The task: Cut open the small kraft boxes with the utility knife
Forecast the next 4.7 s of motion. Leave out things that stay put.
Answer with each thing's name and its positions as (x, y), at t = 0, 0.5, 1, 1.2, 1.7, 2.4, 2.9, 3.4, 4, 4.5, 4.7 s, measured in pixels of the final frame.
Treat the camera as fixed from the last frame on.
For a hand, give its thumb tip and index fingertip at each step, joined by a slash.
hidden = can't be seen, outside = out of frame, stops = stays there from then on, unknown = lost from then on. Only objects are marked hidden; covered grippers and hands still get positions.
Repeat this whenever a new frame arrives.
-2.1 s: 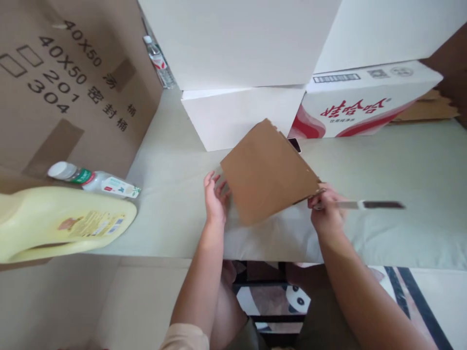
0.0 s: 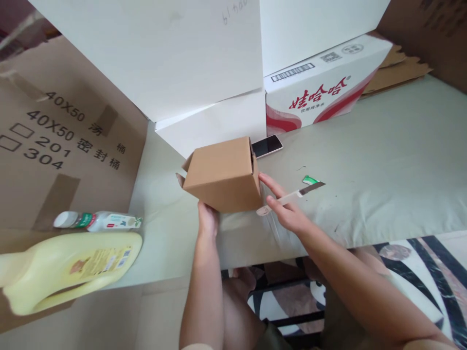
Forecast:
small kraft cardboard box: (223, 175) (223, 190) (220, 188) (223, 187) (219, 186) (219, 188) (218, 188) (208, 182) (224, 186) stops
white utility knife: (292, 197) (293, 202) (285, 190) (273, 183) (266, 190) (267, 190) (266, 194) (268, 189) (268, 193) (275, 197) (275, 197)
left hand: (204, 192)/(209, 187) (207, 209)/(214, 200) (192, 202)/(206, 194) (195, 202)/(206, 194) (195, 202)/(203, 192) (194, 203)/(202, 192) (189, 202)/(201, 189) (186, 199)/(201, 186) (198, 196)/(208, 191) (199, 195)/(211, 189) (201, 194)/(212, 188)
right hand: (265, 199)/(257, 178) (281, 199)/(258, 186) (283, 189)/(272, 188) (271, 190)/(275, 201) (267, 196)/(263, 201) (267, 197)/(262, 201) (268, 201)/(266, 209) (268, 197)/(268, 203) (271, 194)/(269, 188) (265, 201)/(257, 187) (266, 198)/(256, 183)

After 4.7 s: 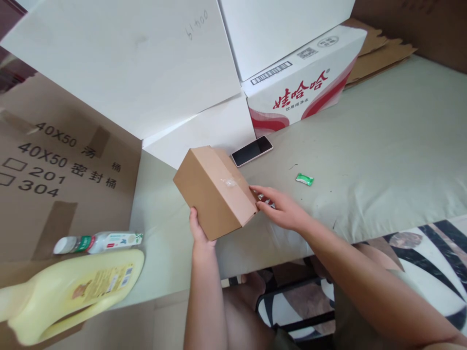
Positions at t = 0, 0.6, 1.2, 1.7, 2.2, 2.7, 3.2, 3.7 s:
small kraft cardboard box: (215, 193) (217, 191) (217, 191) (224, 180) (222, 182) (216, 182) (223, 184) (219, 184)
white utility knife: (267, 201) (267, 201) (267, 201) (267, 201) (267, 201) (268, 196) (266, 181) (263, 187)
left hand: (193, 206)/(205, 198) (195, 203)/(208, 198) (195, 203)/(209, 199) (192, 211)/(201, 201) (212, 215)/(208, 201) (193, 214)/(195, 198) (205, 218)/(202, 204) (210, 215)/(203, 203)
right hand: (258, 204)/(247, 189) (258, 201)/(249, 187) (259, 201)/(249, 188) (255, 206)/(251, 184) (255, 208)/(247, 185) (274, 201)/(271, 201) (270, 186)/(261, 181) (266, 191)/(257, 188)

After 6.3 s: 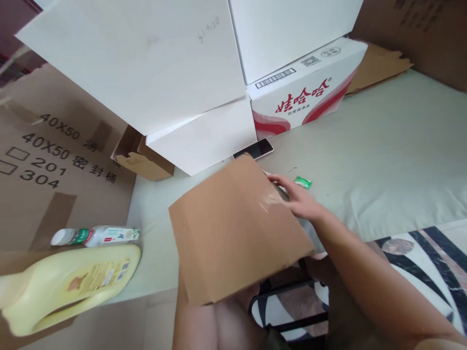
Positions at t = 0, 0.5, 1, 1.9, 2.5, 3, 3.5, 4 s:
small kraft cardboard box: (237, 228) (248, 219) (227, 204) (451, 143) (370, 73) stops
small kraft cardboard box: (142, 157) (142, 157) (142, 157) (142, 157) (142, 157) (142, 157) (138, 159) (207, 223)
right hand: (269, 201)/(264, 181) (277, 176)/(272, 183) (264, 201)/(266, 197) outside (378, 133)/(387, 128) (192, 191)/(192, 187) (136, 177)/(135, 180) (228, 221)/(237, 232)

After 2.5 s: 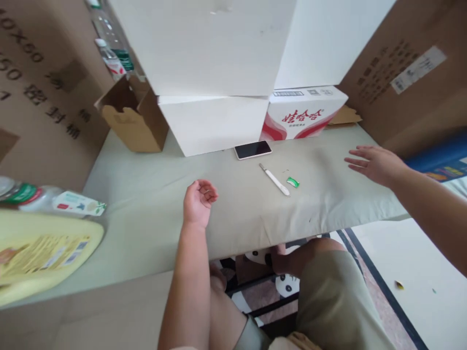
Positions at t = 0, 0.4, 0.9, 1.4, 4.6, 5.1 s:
small kraft cardboard box: (135, 117) (135, 117) (132, 119) (218, 197) (228, 175) (227, 176)
left hand: (198, 179)/(207, 184) (144, 203)/(148, 224) (148, 197)/(145, 218) (132, 206)/(149, 187) unknown
right hand: (353, 152)/(360, 149) (199, 167)/(198, 164) (130, 138)/(128, 140) (254, 190)/(258, 203) (259, 189)/(253, 171) (258, 190)/(252, 175)

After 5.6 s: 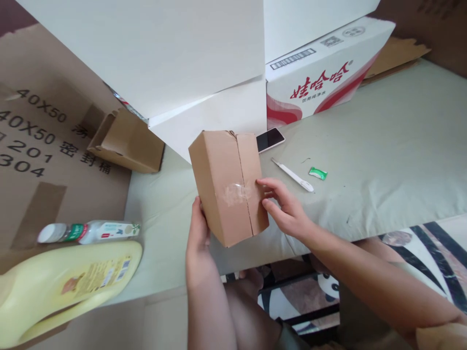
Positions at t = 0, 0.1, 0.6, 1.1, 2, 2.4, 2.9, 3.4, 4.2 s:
white utility knife: (293, 175) (293, 175) (293, 175) (293, 175) (293, 175) (293, 175) (293, 175) (281, 182) (269, 178)
small kraft cardboard box: (228, 187) (228, 184) (233, 177) (240, 178) (233, 179) (229, 183) (223, 182) stops
right hand: (264, 199)/(253, 183) (264, 199)/(254, 183) (264, 188)/(253, 180) (267, 186)/(263, 167) (266, 191)/(258, 176) (261, 193)/(256, 190) (271, 186)/(266, 177) (281, 179)/(269, 174) (272, 183)/(261, 178)

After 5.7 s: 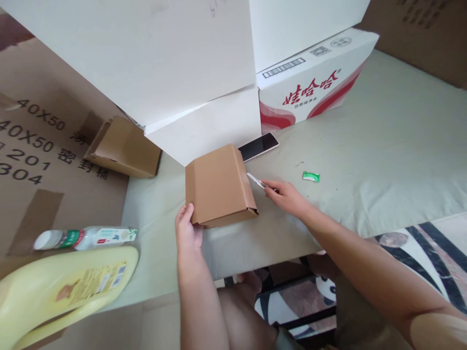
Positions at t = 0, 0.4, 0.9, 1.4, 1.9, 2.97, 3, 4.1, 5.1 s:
white utility knife: (262, 185) (262, 185) (262, 184) (262, 185) (263, 187) (266, 184) (266, 184) (279, 188) (279, 188)
right hand: (265, 190)/(255, 186) (266, 189)/(256, 186) (266, 189)/(256, 188) (266, 189)/(258, 191) (264, 192)/(259, 191) (273, 191)/(265, 182) (274, 191)/(265, 182) (261, 201)/(251, 188) (262, 203)/(248, 182)

